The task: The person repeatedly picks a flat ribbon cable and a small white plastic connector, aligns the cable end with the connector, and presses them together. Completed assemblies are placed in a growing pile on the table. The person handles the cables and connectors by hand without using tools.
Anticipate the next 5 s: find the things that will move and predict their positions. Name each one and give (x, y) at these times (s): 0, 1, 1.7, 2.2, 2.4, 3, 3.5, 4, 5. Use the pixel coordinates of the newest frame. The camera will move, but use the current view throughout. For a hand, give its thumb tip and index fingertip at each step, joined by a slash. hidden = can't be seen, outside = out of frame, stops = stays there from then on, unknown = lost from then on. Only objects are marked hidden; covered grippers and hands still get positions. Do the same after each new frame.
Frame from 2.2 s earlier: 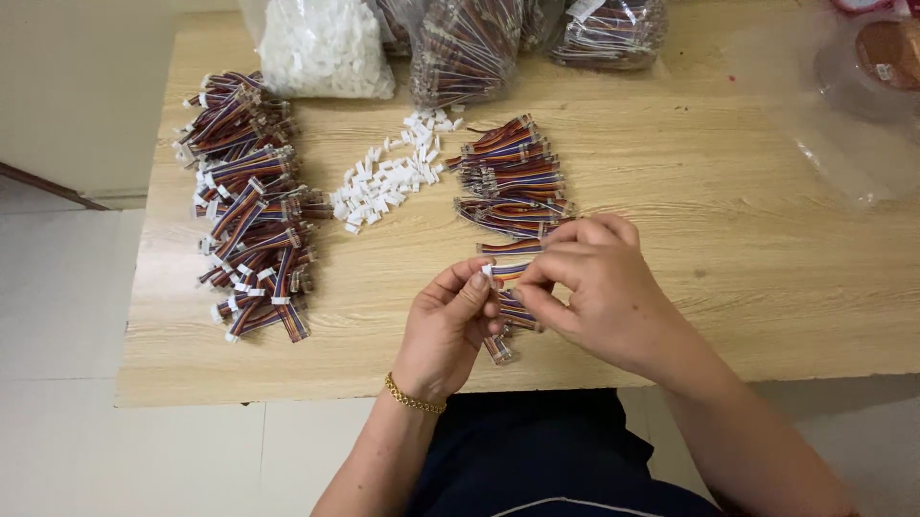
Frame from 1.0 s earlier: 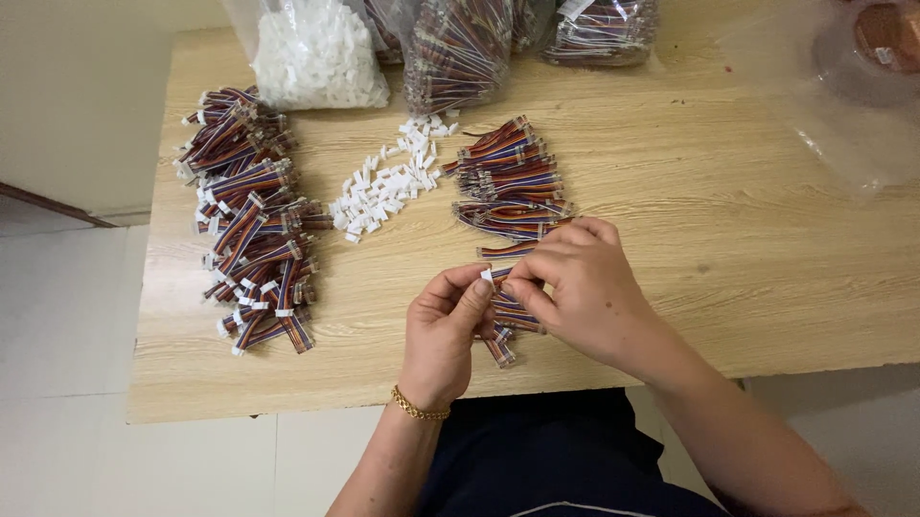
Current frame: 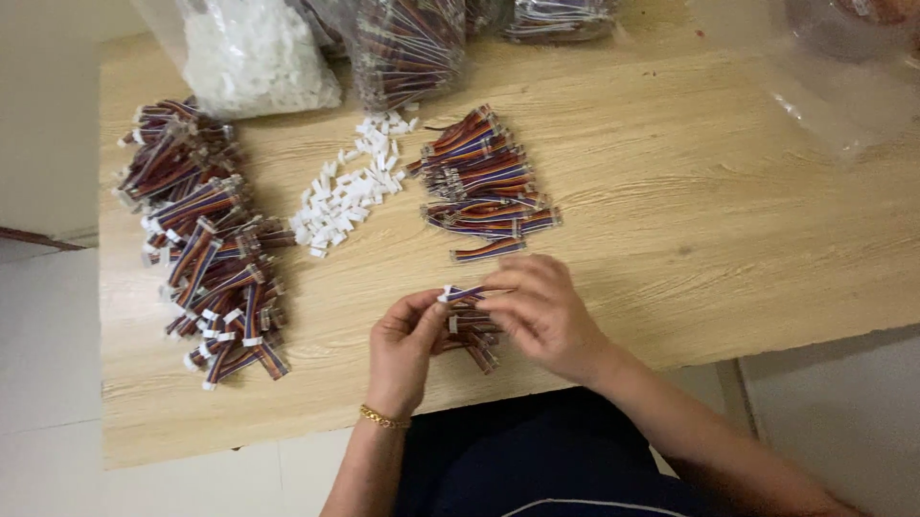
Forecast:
multicolored ribbon cable: (487, 251) (494, 250) (506, 277) (505, 283) (509, 284) (526, 280) (499, 306) (490, 295) (488, 293)
left hand: (447, 307)/(446, 296) (469, 258)/(469, 261) (497, 292)/(508, 286) (499, 298)/(510, 297) (503, 301)/(513, 305) (490, 307)/(495, 315) (488, 312)/(490, 316) (453, 280)/(475, 292) (485, 307)/(482, 292)
right hand: (491, 313)/(482, 307) (516, 265)/(514, 241) (522, 262)/(511, 249) (517, 284)/(500, 254) (524, 287)/(501, 254) (560, 267)/(553, 215) (497, 300)/(503, 295) (494, 290)/(504, 292) (491, 297)/(492, 307)

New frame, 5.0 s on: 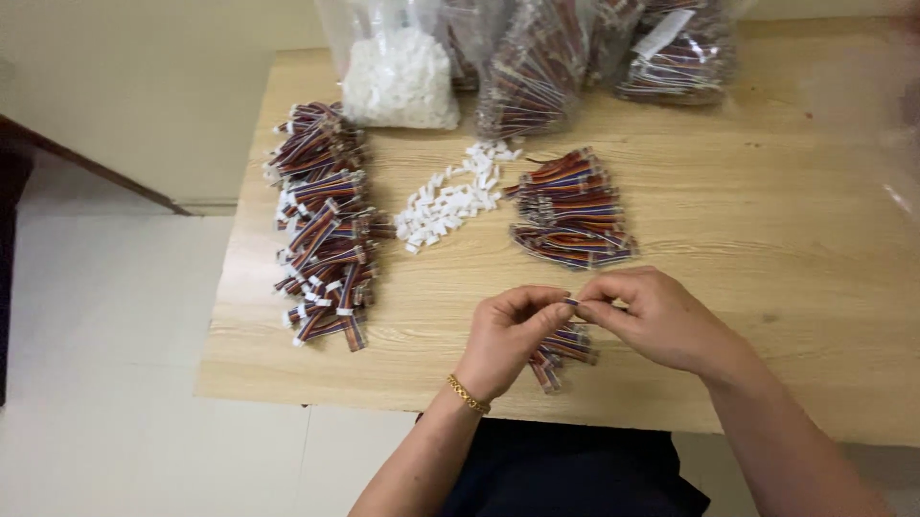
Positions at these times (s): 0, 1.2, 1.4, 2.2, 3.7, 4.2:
multicolored ribbon cable: (578, 302) (552, 285) (558, 292) (578, 316) stops
small white plastic connector: hidden hidden (446, 259) (547, 299) (552, 312) (550, 312)
left hand: (571, 314)/(569, 302) (421, 254)/(407, 250) (450, 264)/(441, 251) (539, 301)/(547, 285) (543, 313)/(554, 298) (546, 314)/(552, 299)
right hand: (580, 306)/(578, 315) (549, 288)/(550, 295) (557, 293)/(560, 303) (578, 320)/(583, 329) (587, 316)/(591, 335) (583, 319)/(596, 329)

